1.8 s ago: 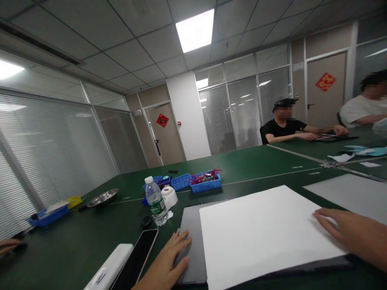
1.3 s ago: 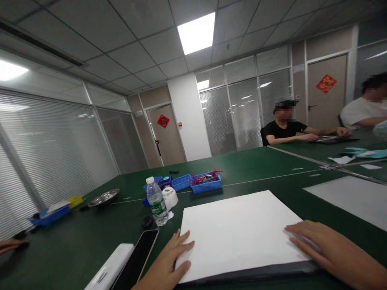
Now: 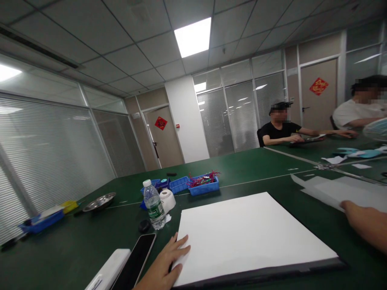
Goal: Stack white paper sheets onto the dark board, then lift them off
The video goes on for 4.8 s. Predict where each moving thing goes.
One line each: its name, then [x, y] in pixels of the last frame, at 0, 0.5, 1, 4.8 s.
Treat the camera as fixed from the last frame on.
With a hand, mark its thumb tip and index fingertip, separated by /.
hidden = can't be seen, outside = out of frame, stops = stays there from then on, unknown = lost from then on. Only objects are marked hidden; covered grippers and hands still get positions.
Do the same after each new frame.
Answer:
translucent paper sheet: hidden [280, 227] hidden [204, 238]
left hand: [182, 266]/[190, 249] [183, 266]/[189, 246] [183, 264]/[190, 243] outside/[187, 238]

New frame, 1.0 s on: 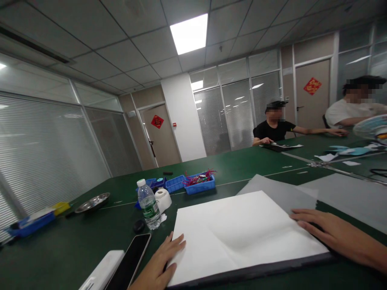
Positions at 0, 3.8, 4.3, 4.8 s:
translucent paper sheet: [354, 197] hidden [281, 224] [263, 228]
left hand: [176, 265]/[183, 243] outside/[179, 238] outside/[182, 239] [183, 288]/[184, 238]

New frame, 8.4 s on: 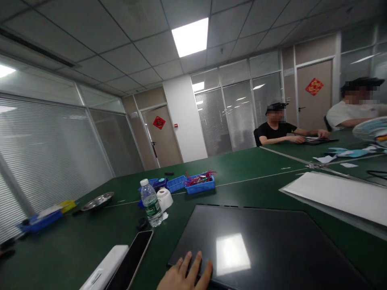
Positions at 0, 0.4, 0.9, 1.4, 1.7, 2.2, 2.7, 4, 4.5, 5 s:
dark board: [260, 246] [226, 237] [224, 251] stops
translucent paper sheet: [319, 190] [319, 190] [319, 190] [319, 190] [319, 190] [329, 191] hidden [231, 226] stops
translucent paper sheet: hidden hidden [232, 219] [231, 225] [224, 226] [231, 227] [231, 227] hidden hidden hidden
left hand: [202, 276]/[211, 264] [190, 289]/[194, 241] [180, 249]/[177, 224] [182, 271]/[185, 245] [177, 273]/[181, 243] [182, 272]/[181, 235] [187, 270]/[180, 234] [182, 268]/[185, 245] [184, 276]/[185, 241] [185, 281]/[185, 244]

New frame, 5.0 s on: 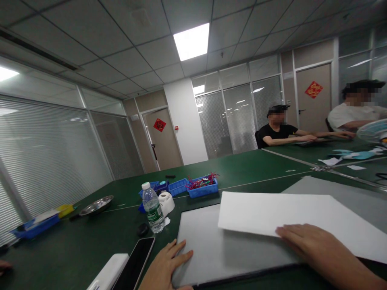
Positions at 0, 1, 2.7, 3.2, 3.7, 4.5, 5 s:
white paper sheet: [290, 219] [248, 231] [240, 231] [240, 231] [240, 231] hidden hidden
translucent paper sheet: [345, 196] [345, 196] [346, 206] [286, 226] [270, 229] [243, 234] [239, 230]
left hand: outside/[192, 253] outside/[194, 248] [194, 289]/[194, 253] outside/[192, 253] [193, 288]/[195, 252] outside/[195, 249] [191, 284]/[194, 250]
right hand: [291, 239]/[277, 233] [298, 231]/[307, 232] [328, 213]/[323, 209] [283, 249]/[268, 236] unknown

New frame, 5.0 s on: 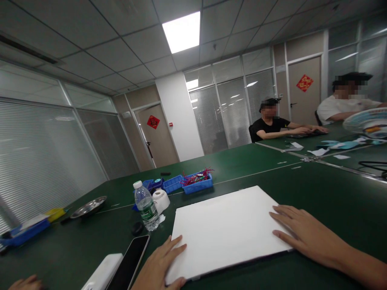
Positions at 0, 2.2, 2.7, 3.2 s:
dark board: [239, 264] outside [331, 267] [238, 263]
left hand: [182, 282]/[186, 247] [332, 244]/[332, 237] [229, 267]/[240, 258] outside/[192, 264]

